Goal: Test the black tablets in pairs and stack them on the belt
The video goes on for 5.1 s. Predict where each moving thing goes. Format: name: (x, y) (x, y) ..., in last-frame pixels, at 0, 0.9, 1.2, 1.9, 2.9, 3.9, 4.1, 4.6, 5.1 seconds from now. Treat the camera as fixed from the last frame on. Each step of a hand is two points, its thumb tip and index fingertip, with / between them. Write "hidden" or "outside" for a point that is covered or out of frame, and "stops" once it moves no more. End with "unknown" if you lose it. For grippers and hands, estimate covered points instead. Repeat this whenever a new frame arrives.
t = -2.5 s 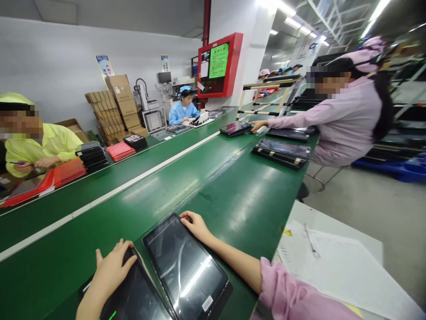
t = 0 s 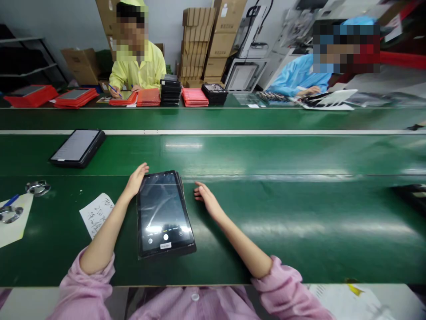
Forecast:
black tablet: (164, 212) (188, 213) (190, 213) (197, 207) (204, 144) (219, 145) stops
black tablet: (77, 146) (77, 146) (77, 146) (77, 146) (114, 143) (119, 141) (131, 148) (194, 195) (195, 196)
left hand: (139, 165)/(145, 166) (158, 165)/(171, 165) (158, 165)/(171, 171) (166, 157)/(181, 173) (122, 154)/(125, 152) (108, 162)/(116, 160) (135, 163)/(139, 161) (250, 282)/(255, 266) (183, 175)/(174, 166)
right hand: (199, 187)/(193, 183) (206, 170)/(195, 165) (204, 172)/(194, 167) (177, 259)/(164, 253) (191, 182)/(198, 167) (199, 191)/(198, 180) (201, 189)/(201, 178) (221, 180)/(216, 177) (216, 186)/(205, 187)

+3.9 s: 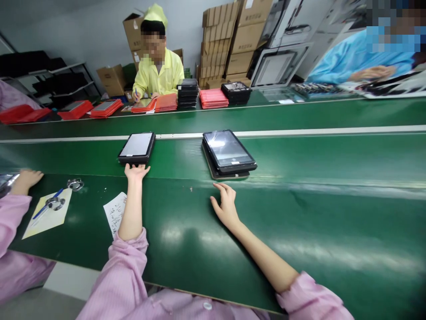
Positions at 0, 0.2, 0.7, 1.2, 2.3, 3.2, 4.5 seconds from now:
black tablet: (137, 146) (148, 152) (208, 201) (210, 201) (264, 219) (254, 230) (250, 227)
black tablet: hidden hidden (182, 197) (182, 199) (194, 200) (180, 216) (177, 215)
left hand: (128, 164)/(135, 163) (151, 166)/(154, 164) (263, 303)/(271, 287) (195, 179)/(187, 170) (216, 177)/(213, 180) (165, 192)/(164, 181) (159, 172)/(166, 175)
right hand: (213, 196)/(213, 184) (216, 194)/(215, 183) (239, 186)/(233, 182) (232, 193)/(220, 192) (275, 203)/(271, 205) (230, 208)/(224, 194) (253, 250)/(243, 239)

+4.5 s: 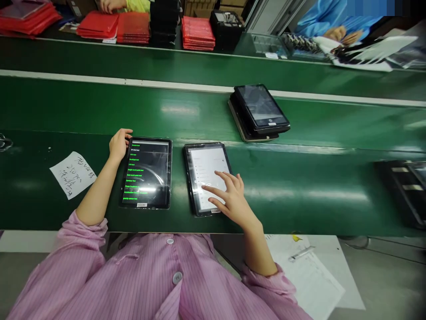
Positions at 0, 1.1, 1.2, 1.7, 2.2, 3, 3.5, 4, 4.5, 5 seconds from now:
black tablet: (210, 178) (210, 178) (210, 178) (210, 178) (210, 178) (202, 184) stops
black tablet: (146, 173) (148, 174) (147, 173) (148, 173) (148, 172) (145, 181) stops
left hand: (123, 128)/(133, 132) (131, 174)/(121, 157) (131, 174)/(122, 157) (126, 172)/(133, 165) (125, 180)/(130, 163) (160, 138)/(156, 146) (162, 141)/(155, 146) (161, 150)/(156, 146) (170, 139)/(170, 147) (175, 138)/(165, 148)
right hand: (209, 196)/(203, 188) (209, 195)/(204, 186) (211, 194)/(206, 186) (220, 191)/(219, 177) (212, 188)/(213, 174) (224, 144)/(210, 144) (220, 149)/(207, 154) (227, 147)/(211, 151) (221, 148)/(211, 160) (224, 148)/(211, 153)

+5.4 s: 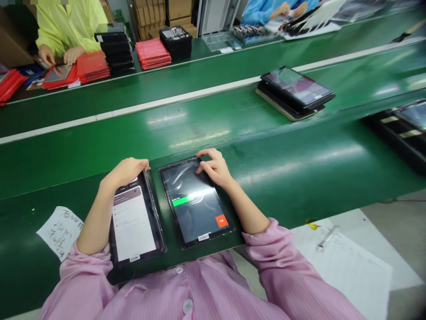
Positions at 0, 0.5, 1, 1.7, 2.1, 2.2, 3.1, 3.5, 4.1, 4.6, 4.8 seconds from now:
left hand: (148, 160)/(145, 175) (147, 159)/(146, 174) (145, 157)/(144, 174) (156, 170)/(162, 169) (146, 176)/(150, 166) (142, 176)/(146, 163) (131, 164)/(137, 158) (142, 212)/(151, 169) (142, 205)/(152, 182) (139, 203)/(150, 186) (139, 203)/(151, 187)
right hand: (200, 162)/(195, 173) (197, 162)/(194, 169) (199, 162)/(192, 167) (207, 151)/(202, 160) (209, 150)/(200, 158) (205, 157)/(196, 164) (201, 159)/(200, 144) (201, 196)/(196, 153) (206, 185)/(209, 177) stops

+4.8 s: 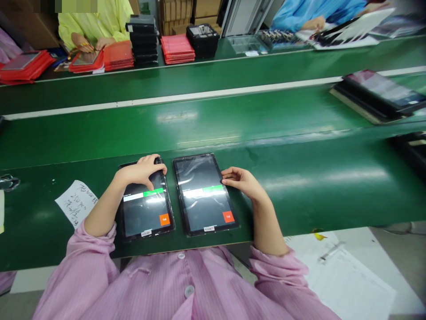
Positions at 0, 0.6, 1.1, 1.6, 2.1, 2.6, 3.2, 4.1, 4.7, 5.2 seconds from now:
left hand: (151, 188)/(163, 175) (151, 189)/(162, 172) (151, 188)/(162, 170) (151, 188)/(162, 171) (152, 188)/(163, 171) (151, 187)/(167, 168) (153, 189)/(168, 166) (124, 217)/(117, 192) (129, 225)/(121, 196) (139, 198)/(138, 177)
right hand: (221, 181)/(222, 176) (220, 181)/(222, 175) (220, 181)/(219, 170) (221, 178)/(218, 167) (221, 178)/(218, 167) (220, 178)/(218, 167) (220, 178)/(218, 166) (207, 202)/(198, 193) (219, 169)/(216, 161) (216, 166)/(217, 160)

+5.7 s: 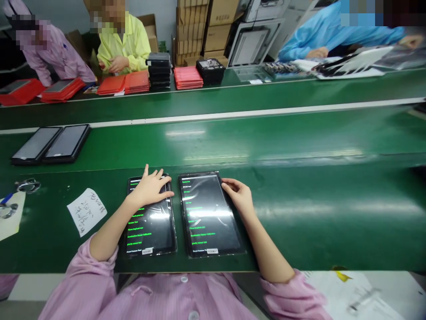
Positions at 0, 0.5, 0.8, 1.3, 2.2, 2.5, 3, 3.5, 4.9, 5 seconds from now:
black tablet: (210, 213) (209, 212) (209, 212) (210, 212) (195, 207) (144, 218) (143, 214) hidden (194, 133) (194, 133)
black tablet: (150, 215) (150, 214) (150, 213) (147, 211) (147, 211) hidden hidden hidden (200, 156) (200, 156)
left hand: (173, 192)/(170, 181) (170, 189)/(171, 179) (174, 190)/(171, 182) (186, 198)/(183, 175) (162, 222)/(165, 189) (98, 231)/(114, 201) (110, 219)/(125, 202) unknown
right hand: (221, 184)/(221, 181) (221, 183)/(223, 178) (221, 184)/(223, 178) (223, 183)/(224, 178) (258, 215)/(225, 187) (199, 213)/(180, 189) (189, 223)/(186, 209) (200, 238)/(197, 233) (193, 164)/(192, 159) (193, 164)/(192, 159)

